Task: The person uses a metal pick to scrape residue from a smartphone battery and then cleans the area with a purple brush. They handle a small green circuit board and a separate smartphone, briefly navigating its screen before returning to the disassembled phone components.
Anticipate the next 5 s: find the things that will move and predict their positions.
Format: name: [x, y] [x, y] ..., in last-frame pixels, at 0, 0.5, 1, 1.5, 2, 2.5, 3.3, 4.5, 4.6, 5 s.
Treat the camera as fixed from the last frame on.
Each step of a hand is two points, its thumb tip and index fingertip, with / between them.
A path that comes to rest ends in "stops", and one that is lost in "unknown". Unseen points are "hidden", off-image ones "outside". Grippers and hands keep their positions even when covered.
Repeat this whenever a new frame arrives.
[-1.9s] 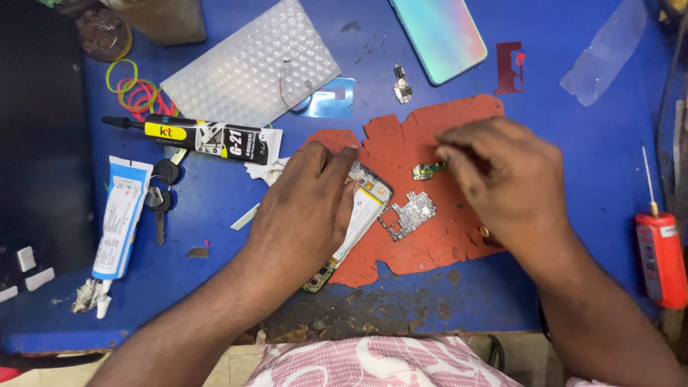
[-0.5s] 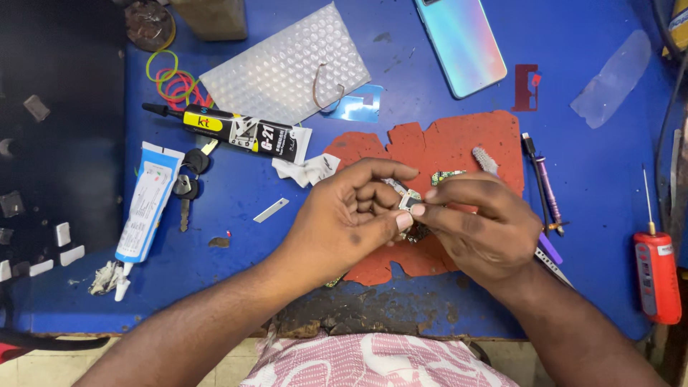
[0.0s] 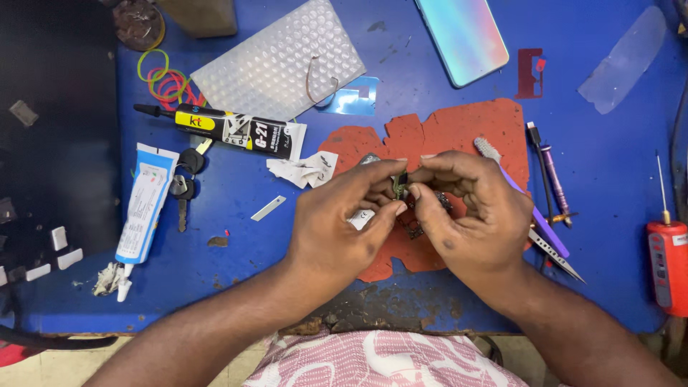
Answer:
small green circuit board with metal connector: [400, 189] [400, 197] [399, 198] [395, 195] [396, 197] [394, 195] [392, 195] [369, 134] [371, 125] [371, 125]
tiny black rubber cap: hidden hidden hidden hidden hidden hidden [415, 201] [440, 184] [436, 184] [422, 195]
left hand: [400, 207]/[400, 161] [403, 211]/[403, 177] [402, 214]/[403, 178] [401, 213]/[398, 175] [401, 210]/[401, 178] [401, 211]/[400, 178] [396, 221]/[407, 188] [350, 164]/[357, 123] [368, 163]/[367, 142] [411, 211]/[401, 215]
right hand: [419, 187]/[434, 158] [412, 193]/[432, 155] [411, 191]/[432, 159] [413, 193]/[440, 165] [408, 193]/[439, 167] [412, 195]/[449, 169] [428, 205]/[451, 164] [450, 190]/[478, 158] [445, 188]/[477, 159] [407, 211]/[449, 210]

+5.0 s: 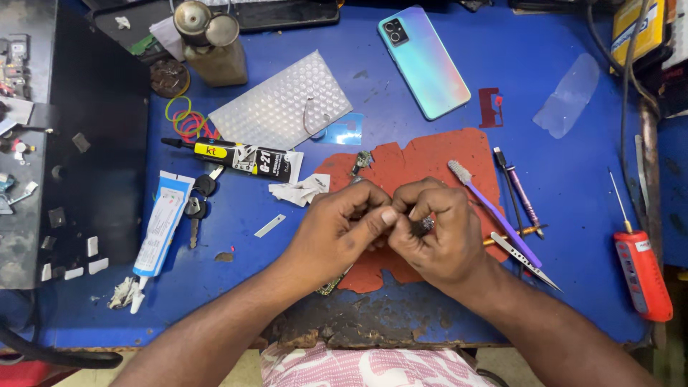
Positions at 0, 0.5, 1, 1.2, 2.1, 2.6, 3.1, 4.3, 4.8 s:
tiny black rubber cap: [404, 203] [388, 214] [385, 211] [388, 212] hidden hidden hidden hidden hidden
left hand: [394, 213]/[387, 220] [382, 219]/[381, 213] [381, 218]/[379, 213] [377, 216]/[376, 216] [387, 213]/[379, 210] [388, 207]/[374, 213] [388, 202]/[372, 210] [379, 199]/[376, 204] [391, 205]/[382, 205]
right hand: [391, 215]/[423, 207] [403, 220]/[419, 192] [396, 214]/[406, 186] [400, 209]/[411, 181] [463, 178]/[467, 161] unknown

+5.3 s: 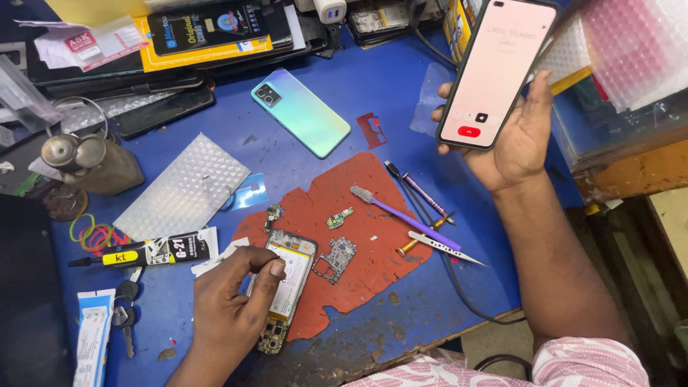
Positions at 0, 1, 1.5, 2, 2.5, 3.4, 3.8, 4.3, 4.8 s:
smartphone in a black case: [496, 74] [487, 68] [491, 70] [467, 86] [477, 106] [473, 110] [462, 111] [458, 111] [456, 109]
left hand: [278, 264]/[272, 265] [275, 265]/[271, 265] [274, 264]/[271, 266] [277, 266]/[271, 267] [275, 267]/[271, 267] [269, 265]/[271, 260] [275, 269]/[268, 270] [249, 256]/[258, 268] [272, 268]/[263, 268]
right hand: [558, 74]/[471, 79] [455, 146]/[492, 56] [468, 124]/[486, 57] [522, 73]/[459, 65] [514, 72]/[474, 72] [517, 72]/[474, 64] [500, 77]/[462, 69] [469, 92]/[453, 81] [492, 81]/[456, 76]

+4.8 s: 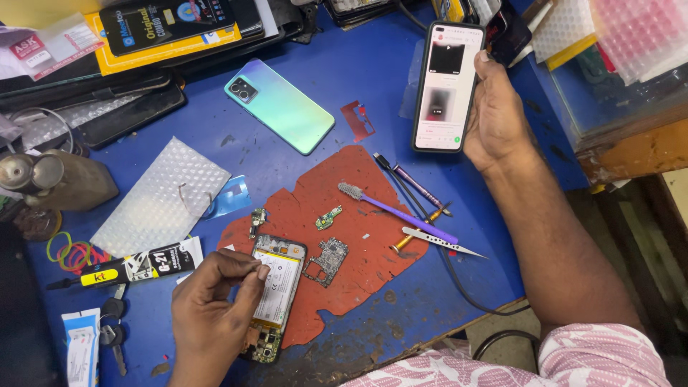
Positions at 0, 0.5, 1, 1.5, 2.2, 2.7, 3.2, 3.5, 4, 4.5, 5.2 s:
tiny black rubber cap: hidden hidden hidden hidden [259, 266] [258, 266] [255, 268] [255, 268] [256, 269] [257, 270] [228, 283]
smartphone in a black case: [447, 87] [443, 84] [446, 86] [459, 56] [473, 44] [468, 47] [466, 48] [467, 51] stops
left hand: [262, 272]/[253, 273] [250, 267]/[257, 263] [268, 274]/[256, 280] [266, 274]/[261, 270] [254, 269]/[257, 270] [254, 270]/[256, 271] [256, 271]/[255, 264] [247, 275]/[254, 278] [262, 275]/[265, 264] [256, 271]/[265, 259] [219, 289]/[236, 290]
right hand: [485, 54]/[445, 50] [431, 102]/[436, 65] [472, 64]/[441, 52] [501, 56]/[457, 31] [498, 56]/[466, 31] [497, 55]/[464, 27] [502, 54]/[461, 32] [503, 54]/[462, 35] [499, 55]/[455, 38] [501, 54]/[456, 39] [499, 56]/[457, 45]

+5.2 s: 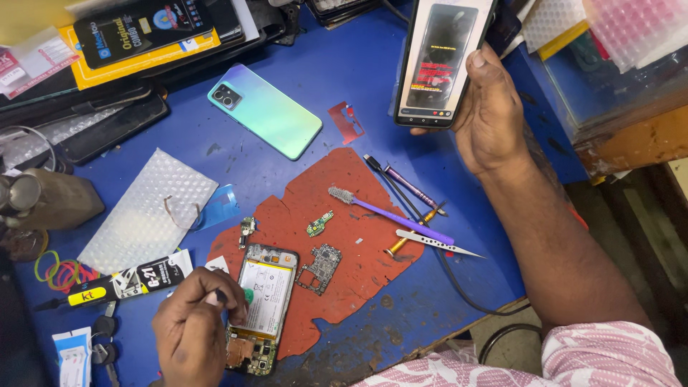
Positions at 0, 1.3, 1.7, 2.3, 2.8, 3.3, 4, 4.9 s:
tiny black rubber cap: [221, 296] [246, 290] [241, 287] [234, 283] [226, 274] hidden hidden hidden
left hand: [213, 302]/[229, 302] [236, 295]/[251, 279] [219, 303]/[232, 310] [224, 286]/[245, 291] [230, 286]/[243, 265] [224, 274]/[245, 273] [231, 279]/[241, 270] [209, 296]/[227, 305]

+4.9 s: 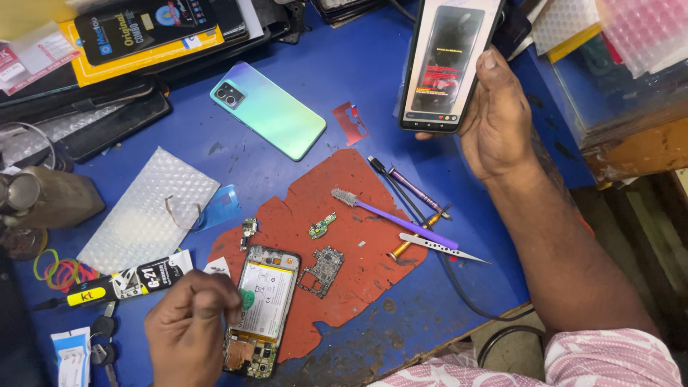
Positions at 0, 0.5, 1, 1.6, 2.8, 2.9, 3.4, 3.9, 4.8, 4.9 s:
left hand: [213, 292]/[230, 301] [231, 290]/[230, 289] [230, 296]/[234, 293] [239, 294]/[235, 291] [226, 293]/[228, 289] [234, 289]/[230, 283] [237, 288]/[244, 285] [224, 282]/[227, 270] [237, 284]/[248, 276] [238, 282]/[248, 272]
right hand: [492, 52]/[444, 44] [497, 54]/[445, 51] [498, 55]/[447, 49] [499, 53]/[448, 51] [497, 54]/[444, 50] [499, 52]/[444, 51] [500, 51]/[445, 47] [497, 49]/[441, 48] [449, 87]/[443, 45] [448, 88]/[442, 46]

